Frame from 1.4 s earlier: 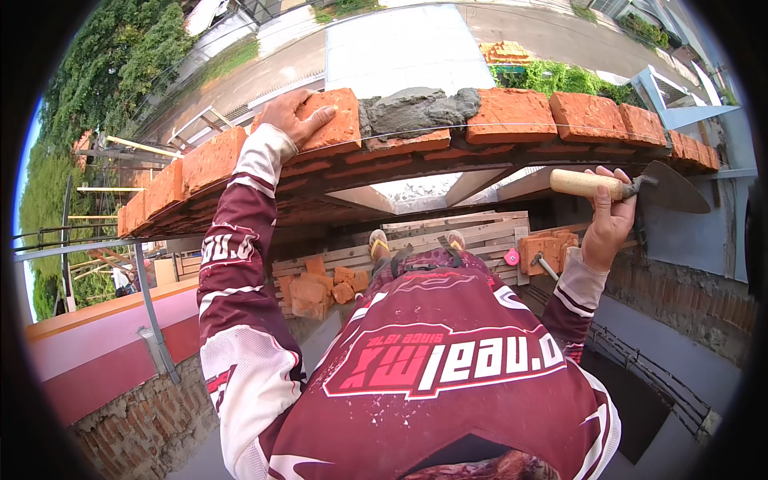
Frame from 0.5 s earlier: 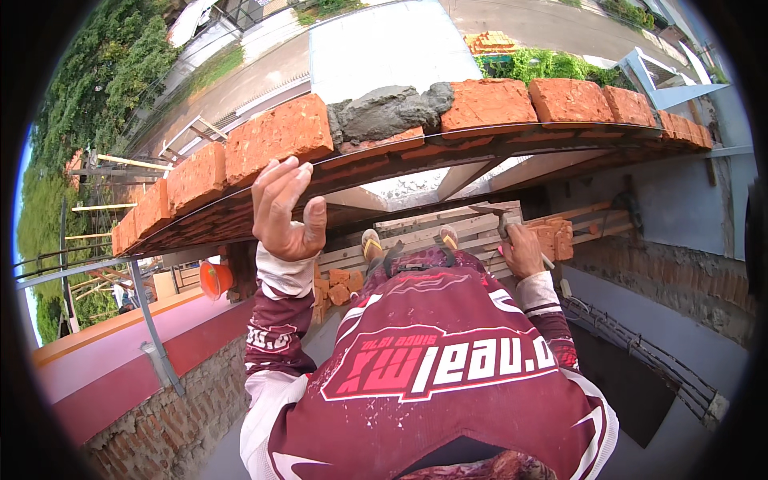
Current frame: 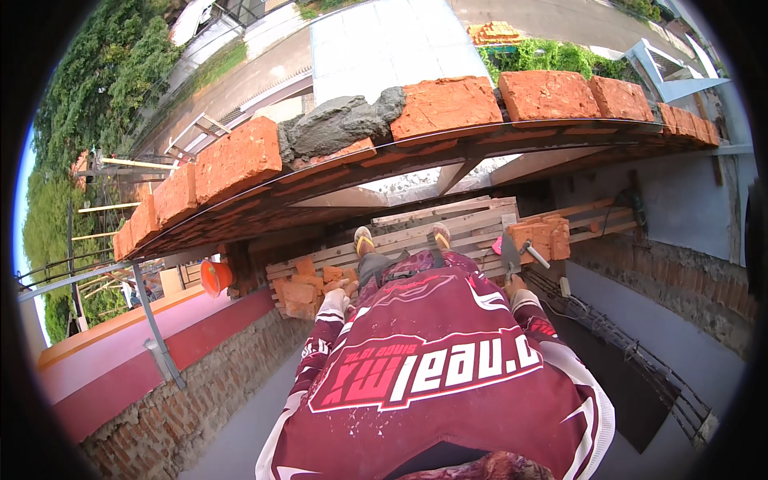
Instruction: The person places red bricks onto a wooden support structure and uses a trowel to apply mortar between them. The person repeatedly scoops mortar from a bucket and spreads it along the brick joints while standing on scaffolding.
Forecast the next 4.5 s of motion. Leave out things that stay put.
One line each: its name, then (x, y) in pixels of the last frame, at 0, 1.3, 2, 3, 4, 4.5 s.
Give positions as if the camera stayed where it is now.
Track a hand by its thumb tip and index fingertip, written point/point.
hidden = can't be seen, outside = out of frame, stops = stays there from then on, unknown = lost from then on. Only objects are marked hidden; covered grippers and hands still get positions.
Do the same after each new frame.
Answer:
trowel with wooden handle: (510, 262) (526, 311) (485, 329) (555, 233) (511, 201) (524, 217)
left hand: (355, 283)/(351, 280) (391, 167)/(390, 134) (322, 292)/(321, 284) (408, 286)/(387, 296) (444, 330)/(440, 328) (406, 322)/(399, 321)
right hand: (503, 287)/(511, 278) (511, 324)/(522, 318) (473, 343)/(483, 342) (554, 248)/(559, 241) (520, 221)/(525, 213) (530, 236)/(534, 226)

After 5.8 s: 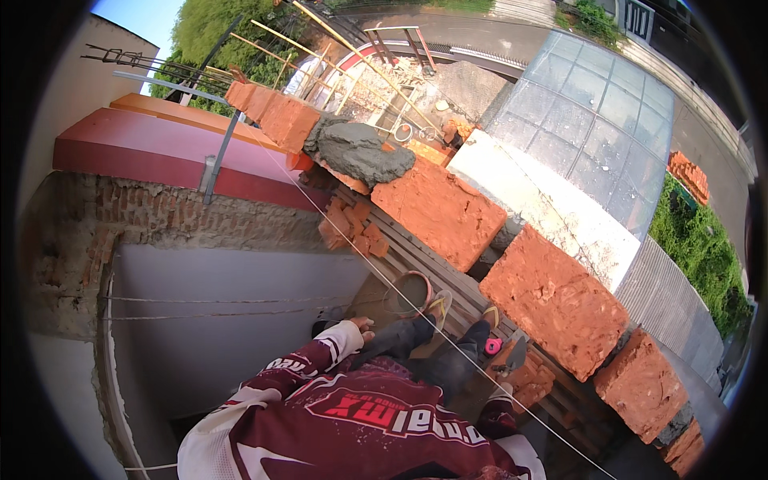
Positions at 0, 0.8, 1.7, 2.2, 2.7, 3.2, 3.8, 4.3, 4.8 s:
trowel with wooden handle: (514, 362) (524, 352) (460, 293) (348, 227) (233, 38) (291, 30) (290, 43) (242, 59) (297, 24)
left hand: (372, 337)/(370, 323) (365, 331)/(361, 318) (368, 316)/(364, 304) (321, 199)/(324, 197) (245, 106)/(263, 113) (257, 93)/(264, 106) (254, 93)/(261, 103) (262, 92)/(268, 106) (276, 130)/(269, 121)
right hand: (495, 373)/(501, 376) (507, 363)/(513, 361) (458, 320)/(465, 300) (327, 284)/(354, 253) (229, 50)/(246, 35) (282, 35)/(295, 36) (282, 51)/(293, 51) (238, 75)/(249, 63) (291, 37)/(307, 35)

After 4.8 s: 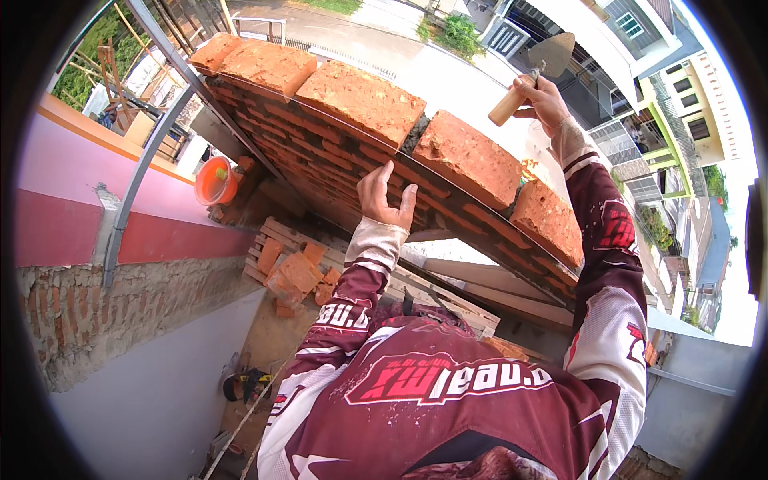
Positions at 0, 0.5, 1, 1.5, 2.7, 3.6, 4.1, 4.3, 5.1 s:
trowel with wooden handle: (533, 74) (535, 112) (511, 95) (498, 78) (578, 146) (606, 177) (613, 182) (641, 203) (543, 330)
left hand: (410, 186)/(385, 161) (437, 186)/(401, 147) (434, 184)/(401, 149) (431, 185)/(400, 153) (489, 252)/(495, 223) (495, 255)/(497, 217) (496, 253)/(496, 214) (482, 255)/(483, 218) (447, 341)/(428, 332)
right hand: (514, 77)/(513, 82) (521, 111)/(520, 119) (496, 87)/(496, 97) (474, 77)/(476, 86) (564, 144)/(564, 151) (591, 175)/(593, 181) (601, 177)/(602, 182) (643, 198)/(642, 195) (550, 349)/(549, 339)

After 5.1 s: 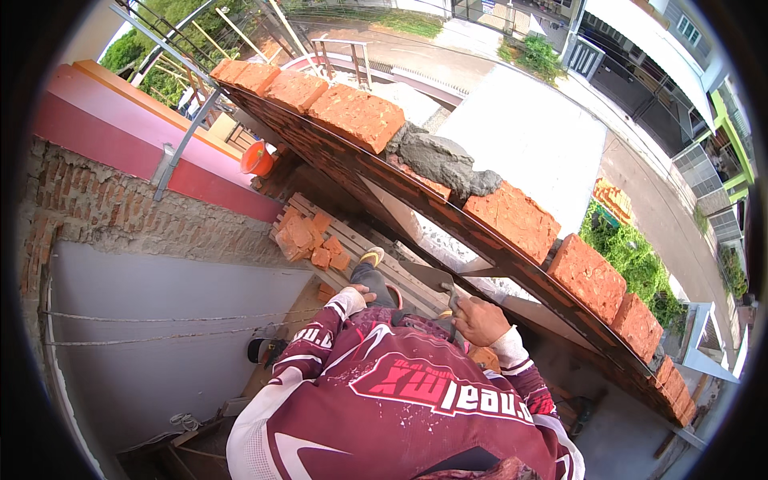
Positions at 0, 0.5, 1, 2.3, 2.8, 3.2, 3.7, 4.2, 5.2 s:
trowel with wooden handle: (446, 288) (476, 327) (487, 357) (383, 279) (388, 269) (384, 251) (263, 188) (357, 170) (409, 56)
left hand: (375, 297)/(365, 287) (371, 303)/(361, 290) (361, 332)/(349, 320) (401, 297)/(406, 292) (403, 284)/(405, 279) (397, 257)/(396, 247) (259, 179)/(273, 172) (373, 178)/(380, 167) (406, 194)/(388, 159)
right hand: (456, 321)/(462, 308) (474, 347)/(478, 341) (475, 374)/(477, 369) (403, 305)/(406, 277) (409, 300)/(413, 278) (401, 277)/(404, 257) (462, 306)/(470, 293) (408, 228)/(413, 175) (379, 63)/(384, 68)

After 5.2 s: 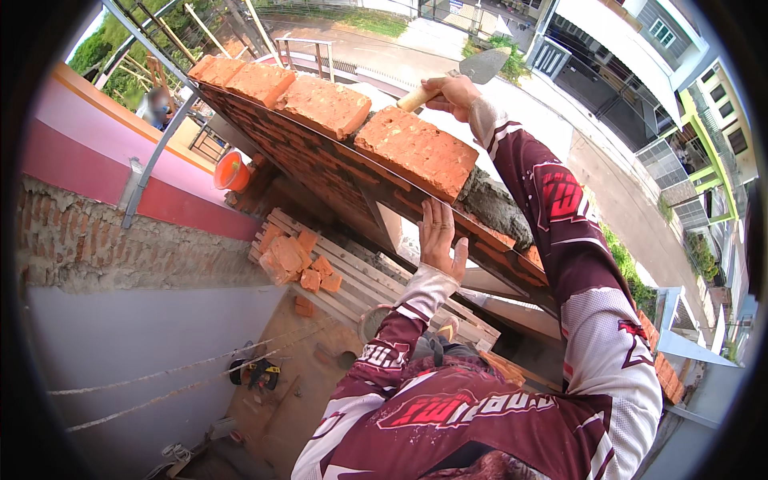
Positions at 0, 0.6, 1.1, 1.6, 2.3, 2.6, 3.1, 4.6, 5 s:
trowel with wooden handle: (456, 78) (489, 80) (511, 95) (495, 307) (520, 349) (518, 352) (486, 347) (420, 316) (423, 300)
orange mortar bucket: (378, 323) (378, 323) (378, 323) (378, 323) (378, 323) (378, 330) (383, 322) (395, 307) (396, 314)
left hand: (462, 240)/(443, 201) (462, 241)/(445, 199) (434, 247)/(415, 214) (390, 351)/(382, 350) (403, 359)/(395, 368) (369, 340)/(374, 352) (393, 323)/(393, 334) (397, 327)/(394, 330) (394, 329)/(392, 332)
right hand: (422, 82)/(423, 87) (456, 73)/(455, 78) (503, 89)/(506, 82) (524, 346)/(510, 328) (522, 362)/(525, 351) (522, 369)/(526, 358) (493, 361)/(495, 350) (425, 321)/(422, 314) (437, 309)/(434, 302)

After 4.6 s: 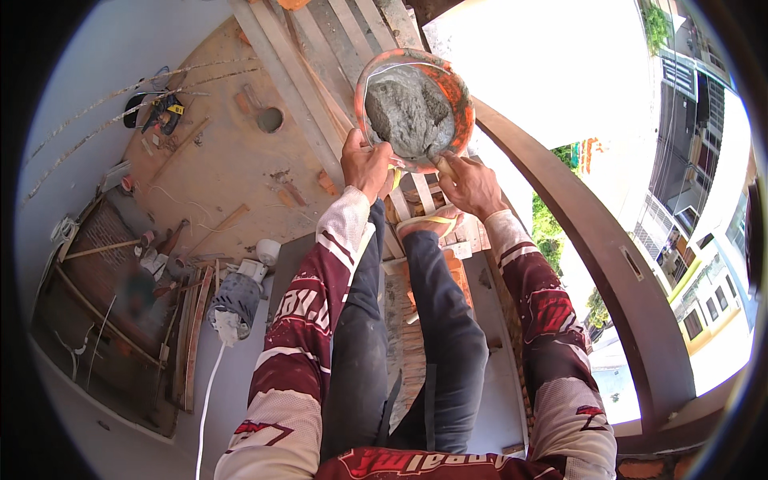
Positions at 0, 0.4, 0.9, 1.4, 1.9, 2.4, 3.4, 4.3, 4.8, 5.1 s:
trowel with wooden handle: (439, 156) (468, 135) (421, 172) (432, 163) (416, 180) (411, 160) hidden hidden (556, 333) (445, 194)
orange mortar bucket: (413, 110) (406, 124) (403, 127) (399, 123) (389, 132) (371, 111) stops
left hand: (382, 146)/(372, 149) (375, 149)/(365, 150) (368, 154)/(360, 147) (371, 148)/(360, 143) (348, 156)/(340, 145) (335, 186)/(311, 172) (305, 210)/(300, 187) (294, 226)/(286, 205) (363, 291)/(342, 272) (401, 312)/(355, 273)
right hand: (442, 175)/(445, 156) (482, 173)/(483, 155) (429, 185)/(431, 175) (438, 174)/(441, 166) (419, 190)/(422, 189) (430, 185)/(431, 184) unknown

